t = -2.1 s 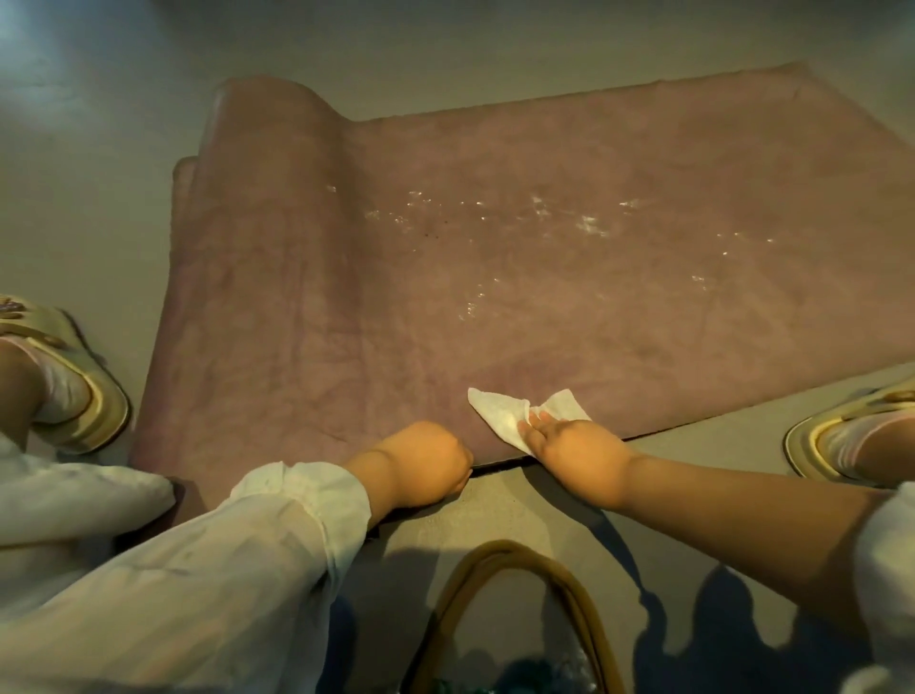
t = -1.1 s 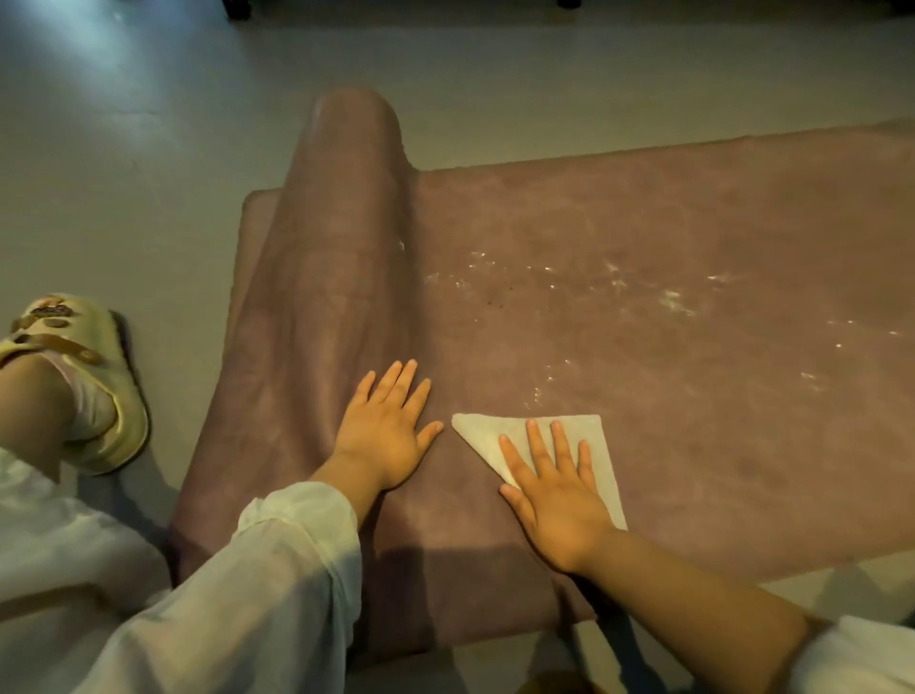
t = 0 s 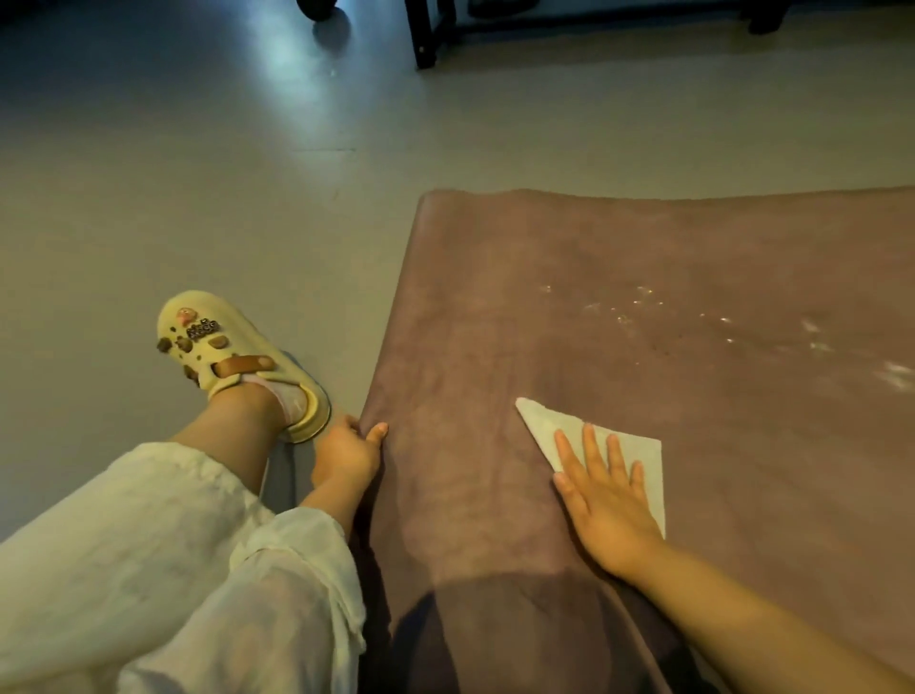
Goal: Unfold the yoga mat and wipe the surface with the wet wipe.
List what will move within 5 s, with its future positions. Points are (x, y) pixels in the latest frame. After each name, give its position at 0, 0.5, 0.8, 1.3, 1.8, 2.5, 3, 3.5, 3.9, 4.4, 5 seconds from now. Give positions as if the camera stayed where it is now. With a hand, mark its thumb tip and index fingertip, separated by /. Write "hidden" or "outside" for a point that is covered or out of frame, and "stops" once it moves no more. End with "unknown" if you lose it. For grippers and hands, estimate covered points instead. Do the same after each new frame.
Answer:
mauve yoga mat: (686, 401) (729, 387) stops
white wet wipe: (603, 458) (654, 459) (883, 469) (669, 391) (664, 370) (542, 358) (800, 429) (621, 522) (809, 532) (815, 504) outside
left hand: (383, 420)/(367, 430) (574, 454)/(547, 376) (576, 465)/(541, 381) (576, 471)/(541, 386) (572, 478)/(537, 395) (571, 475)/(524, 386) (570, 474)/(522, 388) (568, 453)/(571, 390) (692, 505)/(689, 440) (741, 435)/(806, 476) (766, 595)/(750, 514)
right hand: (554, 462)/(566, 421) (616, 475)/(618, 425) (821, 460)/(851, 434) (630, 394)/(647, 362) (647, 370)/(653, 339) (528, 361)/(529, 326) (785, 427)/(823, 400) (617, 523)/(619, 522) (793, 526)/(828, 477) (752, 521)/(757, 441) outside

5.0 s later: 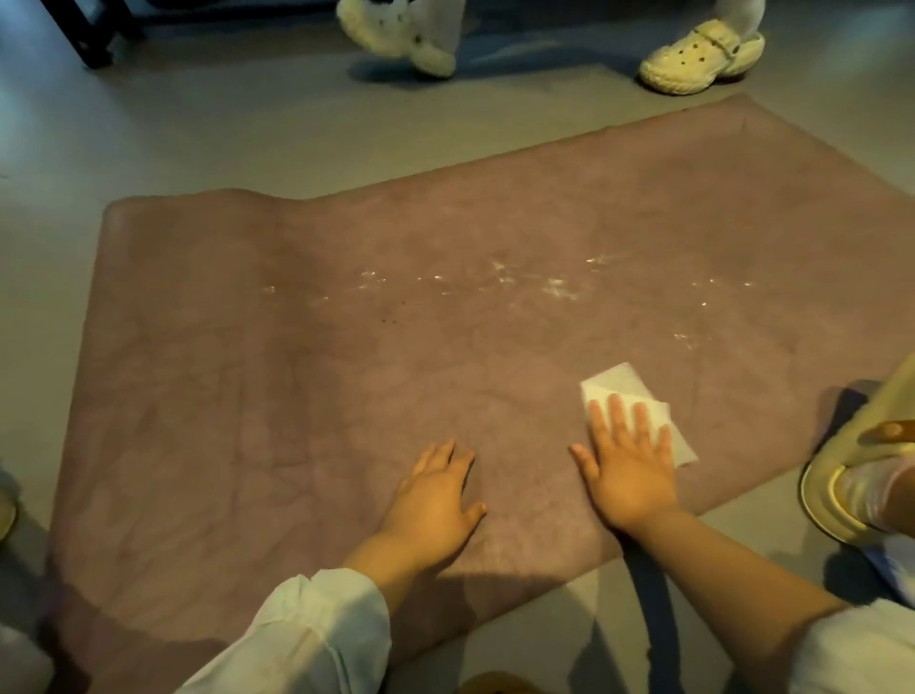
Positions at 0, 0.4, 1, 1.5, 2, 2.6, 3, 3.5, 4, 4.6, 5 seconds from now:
white wet wipe: (633, 415) (523, 439) (561, 428) (459, 344) (569, 290) (666, 311) (579, 341) (743, 369) (572, 429) (664, 446) (644, 400)
left hand: (487, 495)/(471, 435) (532, 586)/(493, 467) (553, 559)/(542, 485) (457, 455)/(423, 392) (449, 473)/(422, 406) (446, 474)/(426, 414) (443, 475)/(424, 410) (444, 476)/(419, 418) (589, 552)/(533, 460) (583, 520)/(575, 510) (561, 432)/(549, 452)
right hand: (575, 437)/(593, 401) (500, 484)/(490, 444) (542, 480)/(524, 423) (439, 370)/(426, 346) (532, 301)/(543, 278) (630, 324)/(638, 301) (542, 367)/(555, 331) (702, 378)/(717, 353) (553, 479)/(541, 424) (637, 533)/(633, 438) (684, 445)/(632, 384)

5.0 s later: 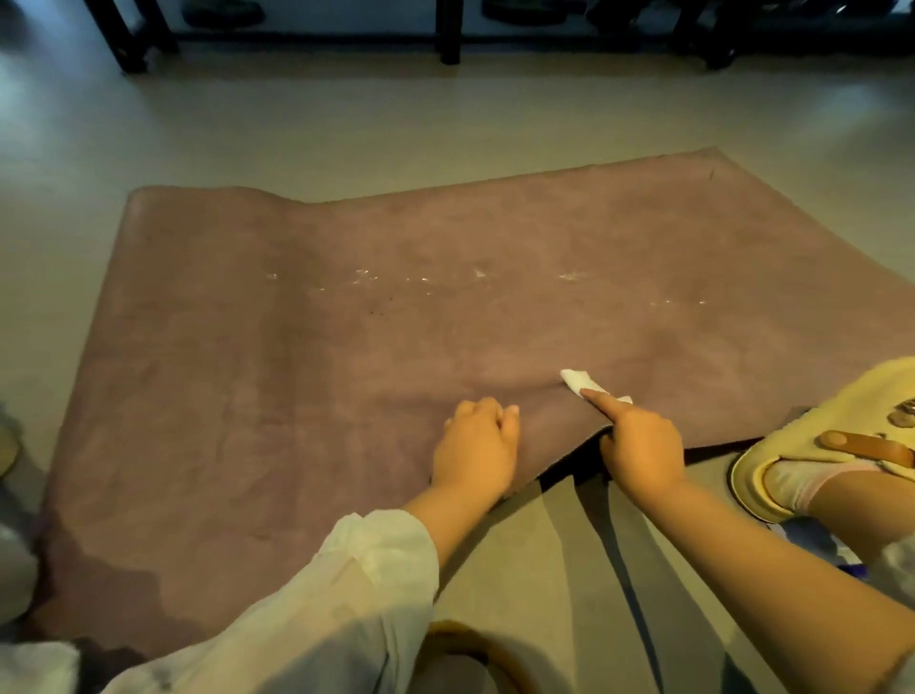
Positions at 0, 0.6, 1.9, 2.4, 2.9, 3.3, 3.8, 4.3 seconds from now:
mauve yoga mat: (429, 329) (443, 330) (437, 360) (404, 380) (400, 361) stops
white wet wipe: (589, 388) (481, 415) (269, 446) (136, 557) (200, 467) (228, 335) (216, 352) (165, 584)
left hand: (511, 403)/(502, 424) (429, 341)/(452, 388) (220, 325)/(203, 317) (147, 440)/(124, 439) (133, 457)/(71, 429) (133, 460)/(75, 428) (126, 457)/(79, 430) (83, 470)/(84, 434)
right hand: (620, 428)/(580, 374) (488, 467)/(464, 415) (295, 524)/(247, 440) (75, 672)/(130, 566) (134, 512)/(190, 478) (202, 368)/(205, 330) (165, 367)/(187, 327) (115, 677)/(114, 633)

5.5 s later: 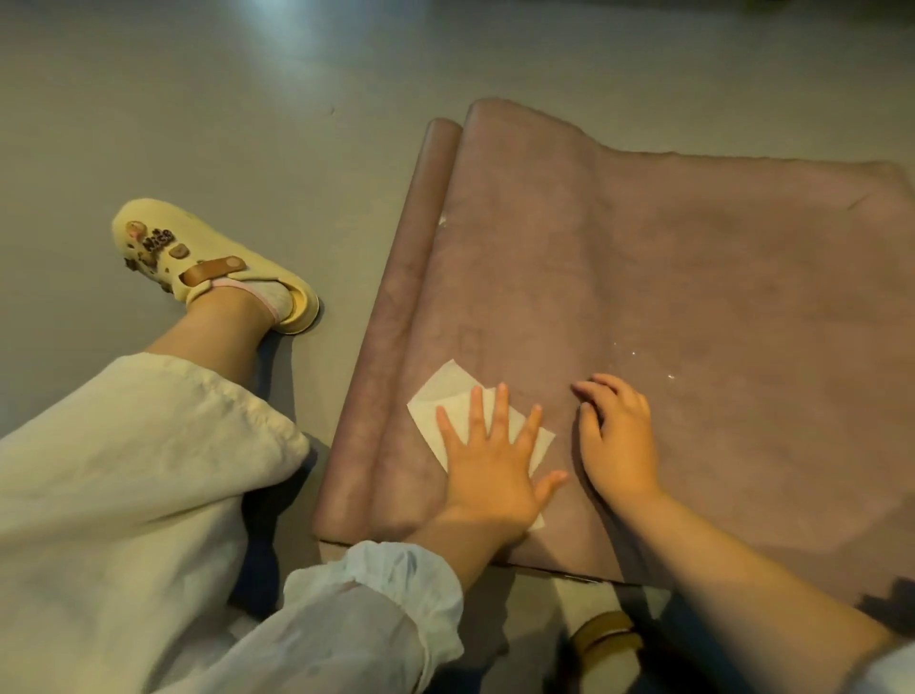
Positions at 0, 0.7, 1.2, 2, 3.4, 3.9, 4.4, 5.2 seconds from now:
white wet wipe: (475, 426) (571, 512) (463, 497) (522, 343) (568, 411) (533, 272) (628, 458) (631, 317)
left hand: (562, 461)/(542, 395) (567, 557)/(563, 500) (475, 489)/(455, 436) (544, 346)/(524, 307) (566, 426)/(589, 398) (538, 268)/(531, 236) (617, 481)/(620, 454) (631, 322)/(634, 285)
right hand: (589, 404)/(578, 383) (617, 443)/(607, 418) (676, 468)/(674, 441) (683, 438)/(688, 421) (683, 435)/(693, 415) (682, 437)/(688, 427) (695, 429)/(691, 421) (687, 435)/(688, 424)

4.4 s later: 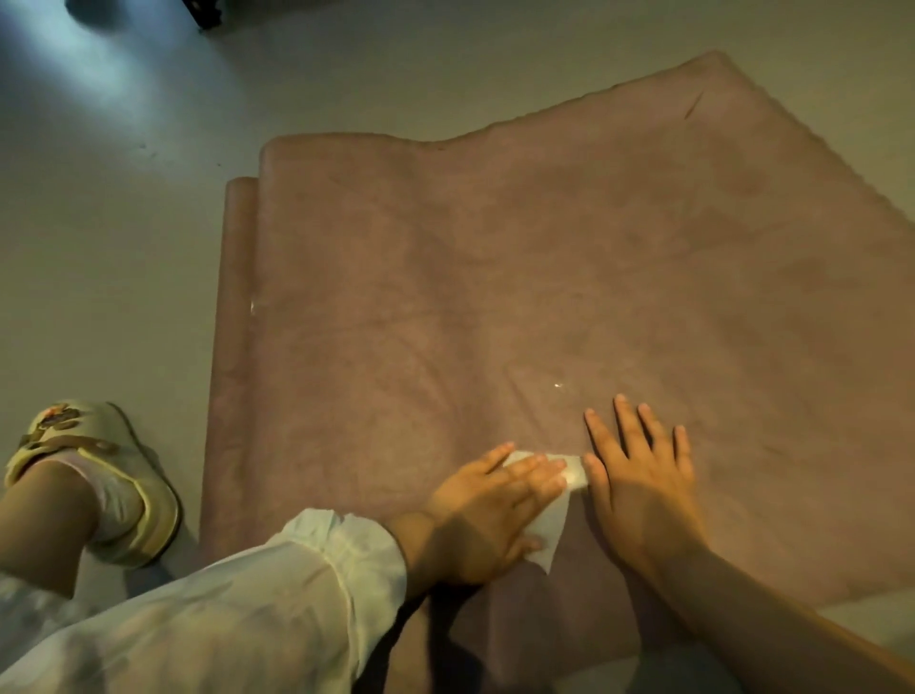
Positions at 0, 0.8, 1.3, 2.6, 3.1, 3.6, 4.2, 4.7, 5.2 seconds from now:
white wet wipe: (540, 498) (500, 327) (539, 539) (568, 518) (599, 489) (584, 512) (574, 522) (834, 464) (592, 593)
left hand: (531, 539)/(536, 491) (500, 335)/(492, 290) (591, 608)/(579, 540) (523, 475)/(541, 473) (482, 495)/(481, 462) stops
right hand: (593, 443)/(597, 422) (590, 450)/(595, 426) (603, 444)/(603, 408) (596, 470)/(601, 472) (567, 489)/(588, 431) (552, 537)/(547, 467) (537, 541)/(527, 465) (793, 458)/(832, 418) (554, 622)/(542, 539)

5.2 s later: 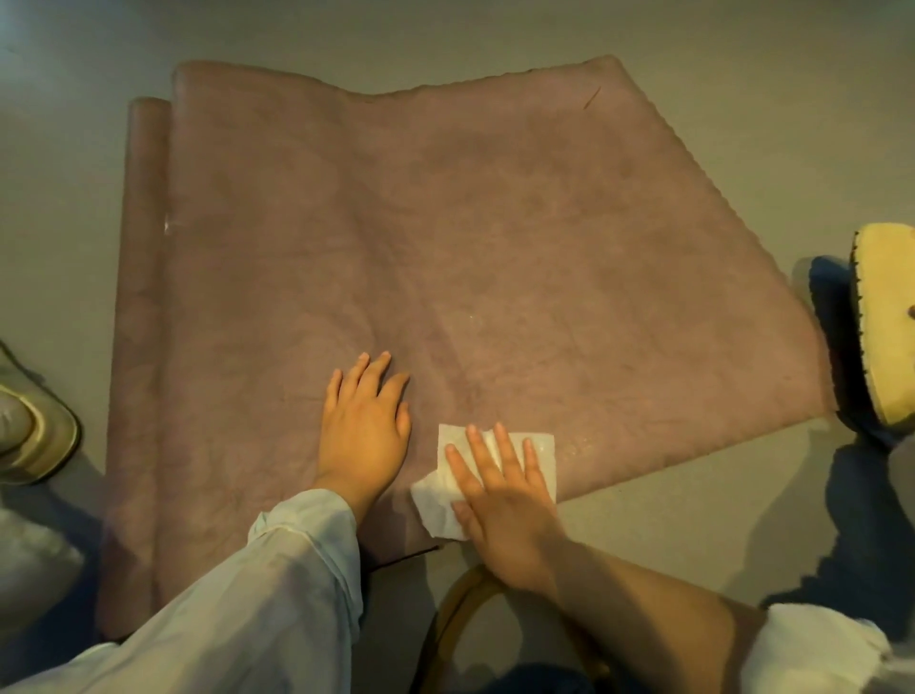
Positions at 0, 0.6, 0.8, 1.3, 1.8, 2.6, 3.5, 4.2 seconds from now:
white wet wipe: (486, 477) (624, 383) (510, 380) (588, 301) (448, 310) (402, 296) (281, 235) (444, 234)
left hand: (396, 405)/(398, 378) (398, 403)/(401, 378) (401, 400)/(400, 383) (398, 402)/(401, 383) (402, 405)/(404, 382) (399, 402)/(402, 375) (318, 242)/(278, 218) (460, 248)/(460, 215)
right hand: (454, 498)/(448, 441) (587, 371)/(615, 339) (467, 385)/(478, 340) (554, 293)/(569, 264) (407, 316)/(409, 275) (363, 291)/(370, 257) (515, 314)/(522, 285) (528, 313)/(537, 299)

